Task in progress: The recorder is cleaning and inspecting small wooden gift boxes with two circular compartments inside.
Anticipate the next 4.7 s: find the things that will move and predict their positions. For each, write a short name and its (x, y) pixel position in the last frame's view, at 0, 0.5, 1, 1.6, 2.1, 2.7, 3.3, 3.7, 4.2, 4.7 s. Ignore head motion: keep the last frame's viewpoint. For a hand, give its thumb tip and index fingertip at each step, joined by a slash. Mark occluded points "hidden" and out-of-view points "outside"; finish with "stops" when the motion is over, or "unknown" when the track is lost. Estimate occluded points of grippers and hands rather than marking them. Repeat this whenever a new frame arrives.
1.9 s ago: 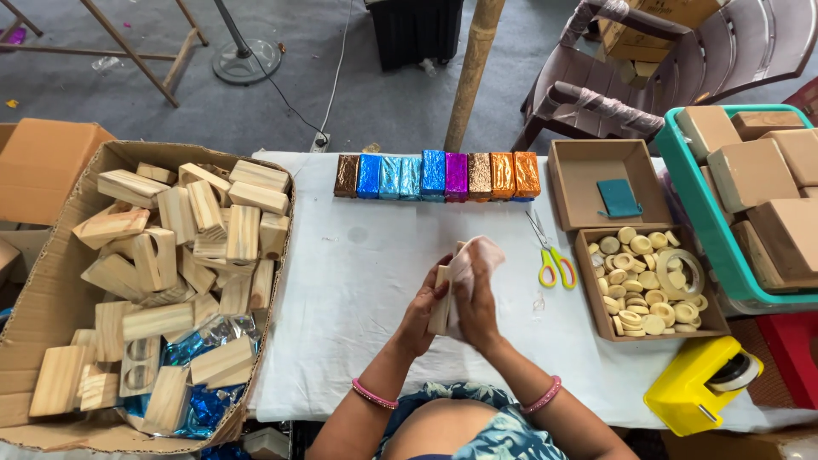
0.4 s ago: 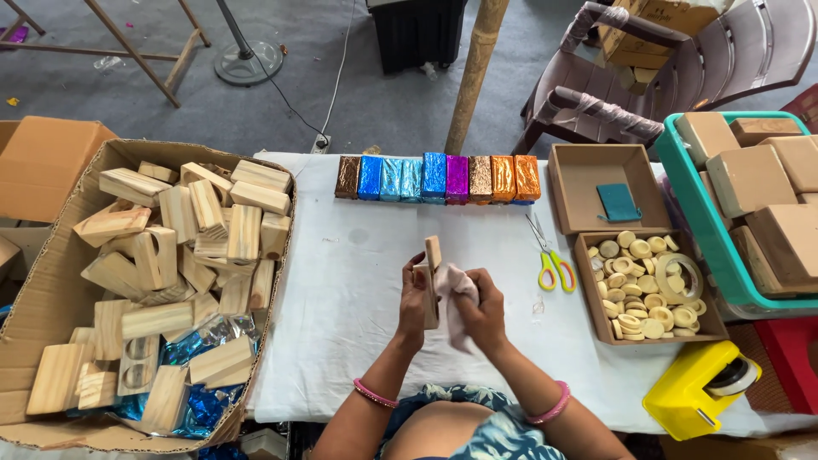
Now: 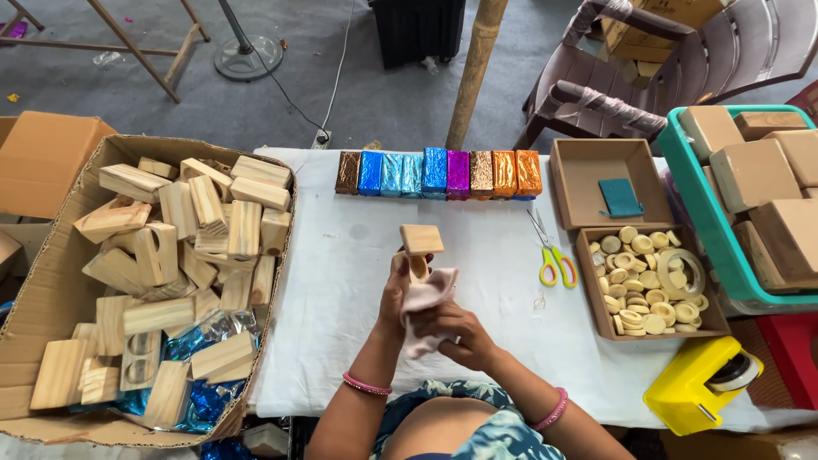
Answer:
wooden box with swivel lid: (421, 262) (444, 305) (432, 277) (443, 265) (440, 311) (448, 259) (431, 279) (455, 308) (434, 277) (436, 273)
pale pink cloth: (427, 304) (476, 258) (441, 290) (426, 295) (472, 272) (427, 293) (472, 292) (495, 257) (461, 282) (449, 301)
left hand: (391, 259)/(435, 249) (458, 302)/(456, 262) (396, 259)/(419, 251) (391, 262)/(425, 253) (450, 296)/(458, 263) (398, 259)/(440, 252) (439, 282)/(432, 248) (461, 319)/(472, 281) (411, 264)/(434, 265) (418, 260)/(440, 254)
right hand: (441, 343)/(421, 330) (469, 266)/(474, 241) (442, 313)/(436, 298) (432, 317)/(414, 289) (479, 260)/(478, 237) (421, 328)/(414, 294) (476, 287)/(463, 274) (494, 245)/(491, 230) (452, 291)/(466, 264) (440, 312)/(447, 290)

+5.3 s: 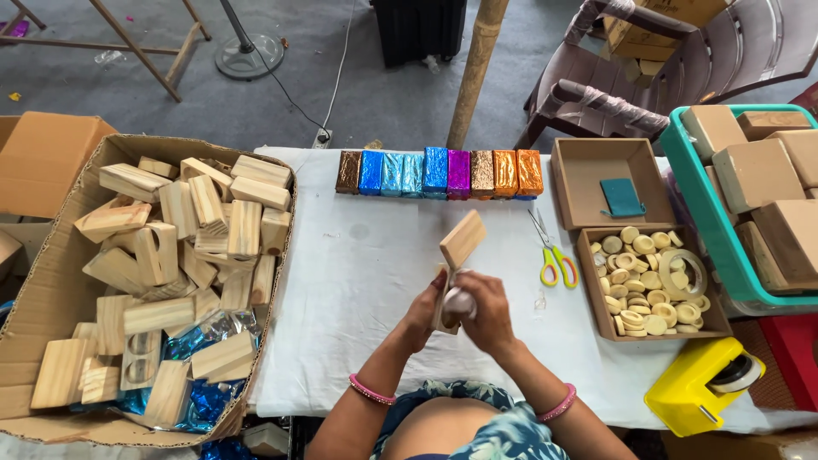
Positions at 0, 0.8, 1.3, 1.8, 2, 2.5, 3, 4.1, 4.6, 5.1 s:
wooden box with swivel lid: (449, 279) (440, 262) (441, 263) (440, 292) (450, 304) (441, 291) (438, 302) (411, 306) stops
pale pink cloth: (458, 303) (426, 296) (421, 297) (486, 273) (465, 273) (471, 292) (438, 280) (513, 289) stops
left hand: (439, 270)/(462, 278) (412, 264)/(451, 266) (412, 261)/(439, 250) (431, 270)/(450, 272) (443, 272)/(465, 281) (431, 265)/(452, 269) (430, 270)/(447, 264) (400, 288)/(417, 287) stops
right hand: (458, 300)/(463, 276) (437, 306)/(450, 270) (428, 316)/(427, 281) (487, 288)/(493, 255) (463, 287)/(468, 254) (470, 280)/(470, 257) (443, 292)/(443, 263) (647, 289)/(651, 276) (636, 271)/(629, 264) (634, 280)/(621, 266)

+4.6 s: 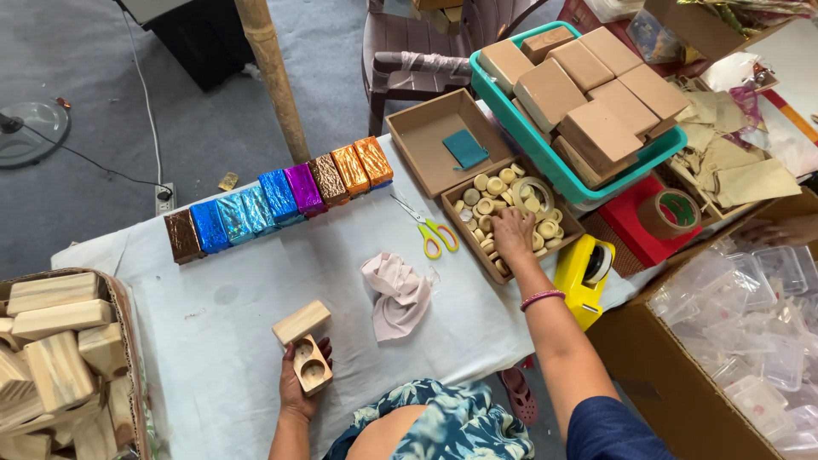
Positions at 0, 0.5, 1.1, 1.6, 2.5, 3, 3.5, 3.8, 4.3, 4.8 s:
small round wooden cup: hidden hidden hidden hidden (500, 220) (406, 285) (293, 362) (296, 357) (302, 350) (292, 353)
right hand: (500, 230)/(493, 224) (501, 238)/(486, 230) (486, 233)/(477, 229) (488, 234)/(481, 221) (504, 215)/(493, 207) (490, 248)/(495, 241) (315, 365)/(309, 353) (302, 371)/(293, 353) (300, 397)/(285, 383) (388, 310)/(373, 293)

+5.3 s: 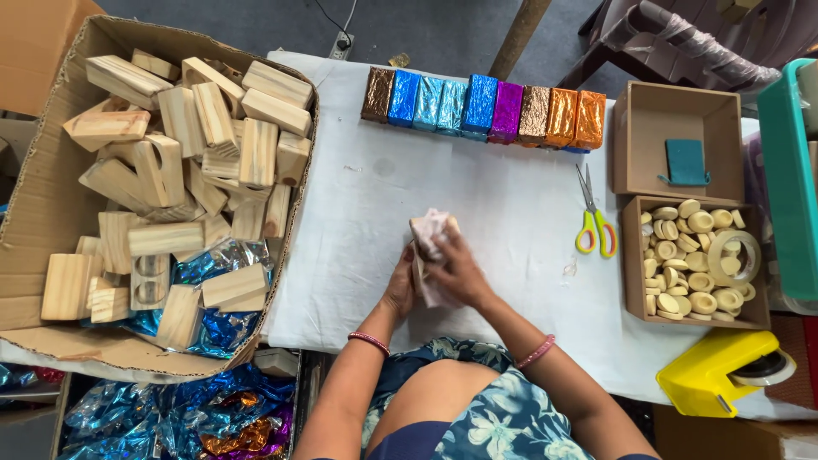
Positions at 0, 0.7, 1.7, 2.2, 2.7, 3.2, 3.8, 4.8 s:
pale pink cloth: (433, 249) (448, 239) (445, 224) (434, 226) (437, 228) (441, 224) (464, 223) (457, 221)
left hand: (415, 243)/(429, 234) (407, 242)/(433, 248) (408, 240)/(432, 248) (410, 242)/(430, 245) (407, 246)/(427, 239) (406, 242)/(427, 243) (407, 244)/(431, 252) (408, 245)/(432, 250)
right hand: (428, 265)/(429, 234) (464, 268)/(449, 251) (443, 247)/(440, 225) (430, 253)/(424, 228) (423, 253)/(423, 225) (433, 251)/(431, 224) (458, 243)/(459, 213) (446, 244)/(450, 225)

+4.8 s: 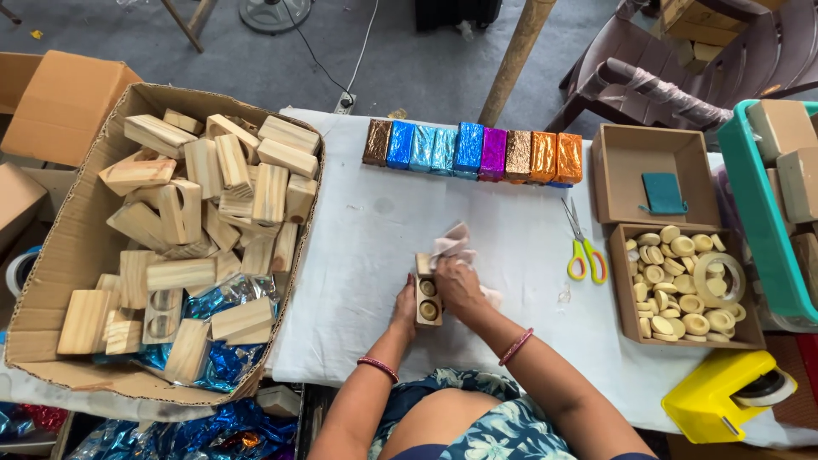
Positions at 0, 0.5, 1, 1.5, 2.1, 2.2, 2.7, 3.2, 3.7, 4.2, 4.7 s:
wooden box with swivel lid: (428, 293) (426, 298) (424, 296) (428, 299) (425, 300) (427, 297) (429, 296) (426, 291) (430, 278) (432, 292) (433, 275)
pale pink cloth: (455, 250) (439, 254) (416, 257) (424, 248) (437, 260) (440, 258) (449, 283) (459, 271) (424, 284) (442, 285) (429, 293)
right hand: (445, 272)/(448, 254) (432, 274)/(433, 255) (424, 284)/(413, 268) (431, 275)/(426, 247) (432, 289)/(418, 277) (434, 279)/(424, 264) (455, 310)/(441, 295) (440, 291)/(429, 271) (423, 298)/(411, 283) (449, 293)/(444, 290) (426, 313)/(407, 292)

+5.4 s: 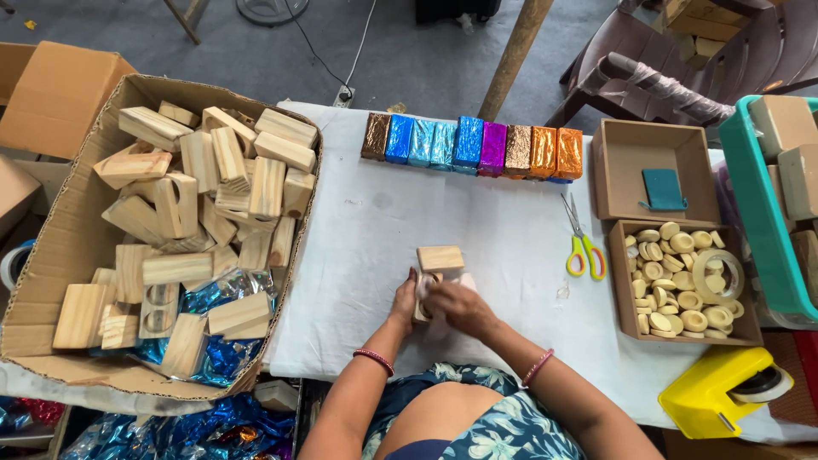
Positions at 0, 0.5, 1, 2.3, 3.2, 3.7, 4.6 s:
wooden box with swivel lid: (432, 276) (431, 285) (432, 282) (439, 272) (452, 260) (442, 261) (452, 278)
pale pink cloth: (441, 293) (433, 311) (429, 313) (437, 295) (434, 294) (462, 293) (469, 274)
small round wooden cup: (432, 280) (431, 283) (433, 286) hidden (449, 256) (448, 256) (457, 273)
small round wooden cup: hidden hidden hidden hidden (447, 283) (446, 289) (453, 304)
left hand: (412, 268)/(431, 276) (410, 270)/(435, 279) (411, 269)/(436, 279) (418, 264)/(440, 270) (425, 242)/(460, 250) (428, 248)/(454, 237) (440, 259)/(464, 252)
right hand: (438, 304)/(428, 297) (444, 335)/(427, 311) (442, 336)/(424, 321) (440, 302)/(436, 285) (439, 316)/(431, 311) (464, 305)/(455, 293) (477, 278)/(468, 266)

